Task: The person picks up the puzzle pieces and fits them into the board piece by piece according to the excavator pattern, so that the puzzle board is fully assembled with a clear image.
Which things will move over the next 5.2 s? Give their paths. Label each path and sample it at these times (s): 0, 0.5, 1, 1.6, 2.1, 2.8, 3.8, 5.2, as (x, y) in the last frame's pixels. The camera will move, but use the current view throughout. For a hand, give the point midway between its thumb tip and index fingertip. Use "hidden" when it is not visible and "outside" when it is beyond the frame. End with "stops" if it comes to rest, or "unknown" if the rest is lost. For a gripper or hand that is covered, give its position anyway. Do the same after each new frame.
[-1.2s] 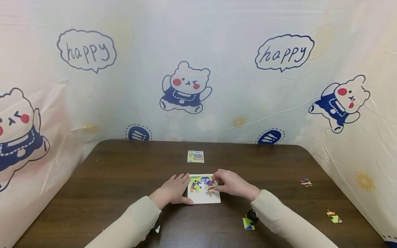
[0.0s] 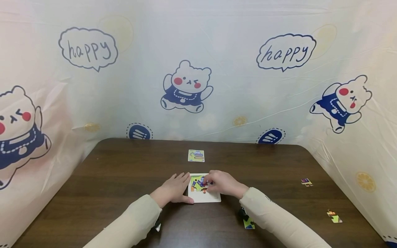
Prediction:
purple edge puzzle piece: (307, 183) (307, 183) (307, 183) (307, 183) (307, 183) (307, 183) (307, 183) (278, 167)
right hand: (199, 189) (197, 189) (198, 190) (203, 183) (232, 169) (281, 166) (306, 183) (277, 169)

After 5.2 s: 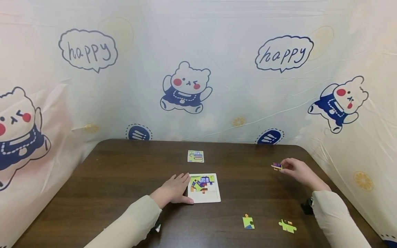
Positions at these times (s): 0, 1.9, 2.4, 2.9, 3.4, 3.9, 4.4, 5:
purple edge puzzle piece: (277, 167) (212, 184) stops
right hand: (275, 169) (209, 187) (206, 188) (205, 189) (204, 190) (215, 190) (234, 209) (248, 227)

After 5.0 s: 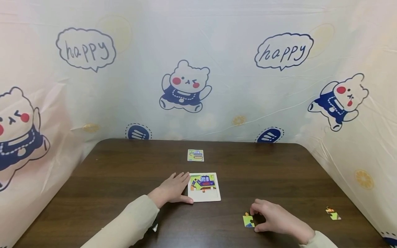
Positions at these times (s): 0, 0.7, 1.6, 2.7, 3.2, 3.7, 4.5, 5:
green and blue corner puzzle piece: (248, 221) (248, 221) (211, 199) (195, 194) stops
right hand: (249, 225) (248, 224) (210, 202) (195, 195) (193, 196) (195, 196) (238, 191) (265, 206)

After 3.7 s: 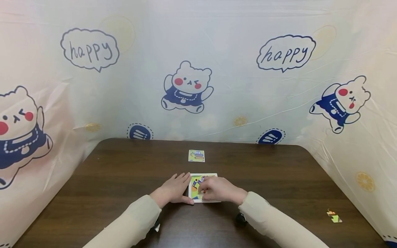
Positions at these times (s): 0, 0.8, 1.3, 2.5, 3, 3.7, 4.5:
lime green puzzle piece with side tabs: hidden hidden (288, 226) (282, 218) (264, 203) (231, 190) (207, 194)
right hand: (196, 196) (239, 192) (266, 208) (278, 221) (260, 206) (228, 192) (204, 196)

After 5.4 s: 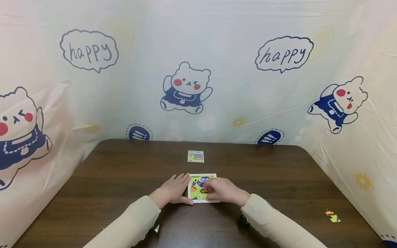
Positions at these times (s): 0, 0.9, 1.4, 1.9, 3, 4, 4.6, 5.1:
green and orange corner puzzle piece: (333, 216) (333, 216) (333, 216) hidden (331, 213) (330, 213) (328, 215) (305, 199)
right hand: (200, 197) (200, 197) (224, 184) (266, 183) (323, 213) (324, 214) (322, 212) (299, 197)

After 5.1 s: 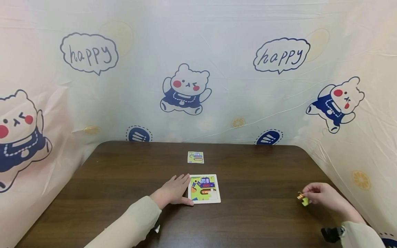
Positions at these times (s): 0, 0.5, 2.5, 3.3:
green and orange corner puzzle piece: (304, 198) (261, 183) (213, 194) (212, 195)
right hand: (298, 196) (256, 181) (207, 195) (205, 197)

